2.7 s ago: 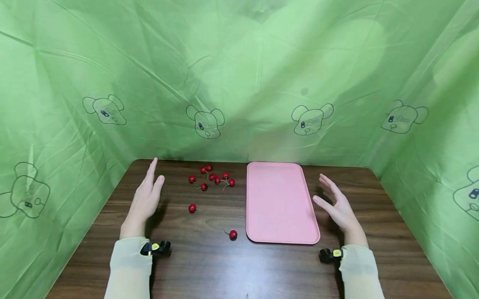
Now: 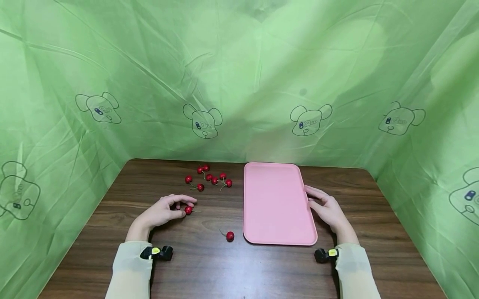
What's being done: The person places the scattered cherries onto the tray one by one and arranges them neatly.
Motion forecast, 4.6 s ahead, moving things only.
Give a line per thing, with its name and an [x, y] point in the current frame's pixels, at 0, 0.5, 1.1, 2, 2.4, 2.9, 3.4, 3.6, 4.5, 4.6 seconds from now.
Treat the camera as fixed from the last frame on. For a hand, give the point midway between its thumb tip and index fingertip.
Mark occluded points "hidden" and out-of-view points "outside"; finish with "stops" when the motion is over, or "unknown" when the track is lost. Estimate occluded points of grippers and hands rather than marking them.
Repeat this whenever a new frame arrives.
red cherry: [189, 210] [190, 209] [192, 210] [193, 210] [193, 209] [194, 210] [195, 209] [194, 208] [215, 181] [220, 178]
left hand: [187, 209] [188, 210] [188, 212] [190, 212] [190, 210] [192, 211] [193, 212] [193, 211] [214, 184] [219, 180]

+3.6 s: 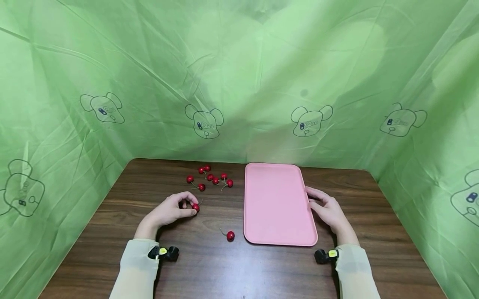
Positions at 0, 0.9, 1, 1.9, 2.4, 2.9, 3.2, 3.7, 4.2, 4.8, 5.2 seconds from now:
red cherry: [195, 208] [216, 181] [220, 178] [268, 170] [286, 178] [296, 184] [297, 185] stops
left hand: [194, 210] [215, 184] [220, 180] [269, 172] [287, 180] [297, 185] [298, 187] [299, 188] [297, 182] [293, 182] [268, 178]

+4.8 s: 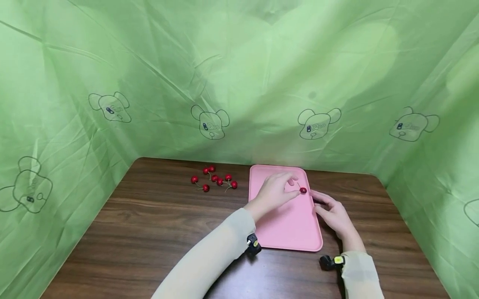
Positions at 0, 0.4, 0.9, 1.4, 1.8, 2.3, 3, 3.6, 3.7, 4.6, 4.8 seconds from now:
left hand: [298, 186] [274, 180] [232, 174] [197, 174] [188, 175] [192, 178] [192, 182] stops

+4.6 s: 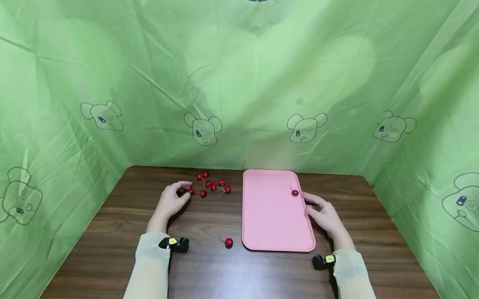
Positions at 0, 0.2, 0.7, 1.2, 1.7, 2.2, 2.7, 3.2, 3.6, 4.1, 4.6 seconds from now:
red cherry: [191, 191] [191, 192] [191, 192] [191, 191] [191, 191] [191, 191] [193, 188] [204, 185] [224, 182] [259, 179] [277, 187]
left hand: [187, 189] [186, 190] [188, 192] [189, 192] [189, 193] [189, 192] [191, 189] [203, 187] [225, 184] [259, 181] [279, 189]

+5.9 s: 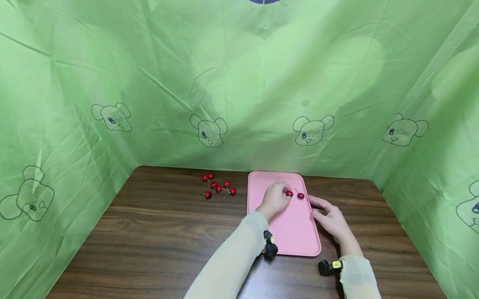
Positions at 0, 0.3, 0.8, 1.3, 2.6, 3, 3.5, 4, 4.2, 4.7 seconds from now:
red cherry: [233, 245] [233, 245] [233, 245] [233, 245] [233, 245] [233, 245] [233, 244] [231, 240] [229, 236] [227, 231]
left hand: [291, 194] [289, 195] [290, 188] [282, 185] [232, 227] [230, 240] [231, 249] [230, 246] [228, 241] [226, 235]

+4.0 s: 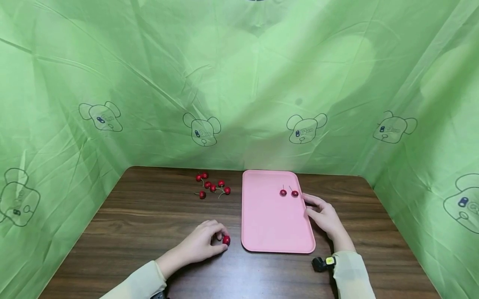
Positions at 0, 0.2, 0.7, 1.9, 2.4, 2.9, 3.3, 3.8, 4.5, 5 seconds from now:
red cherry: [226, 240] [224, 236] [222, 230] [221, 227] [225, 212] [241, 199] [252, 190] [260, 189] [269, 189] [268, 192]
left hand: [225, 246] [223, 241] [221, 235] [219, 231] [225, 215] [240, 202] [251, 193] [260, 191] [270, 191] [269, 193]

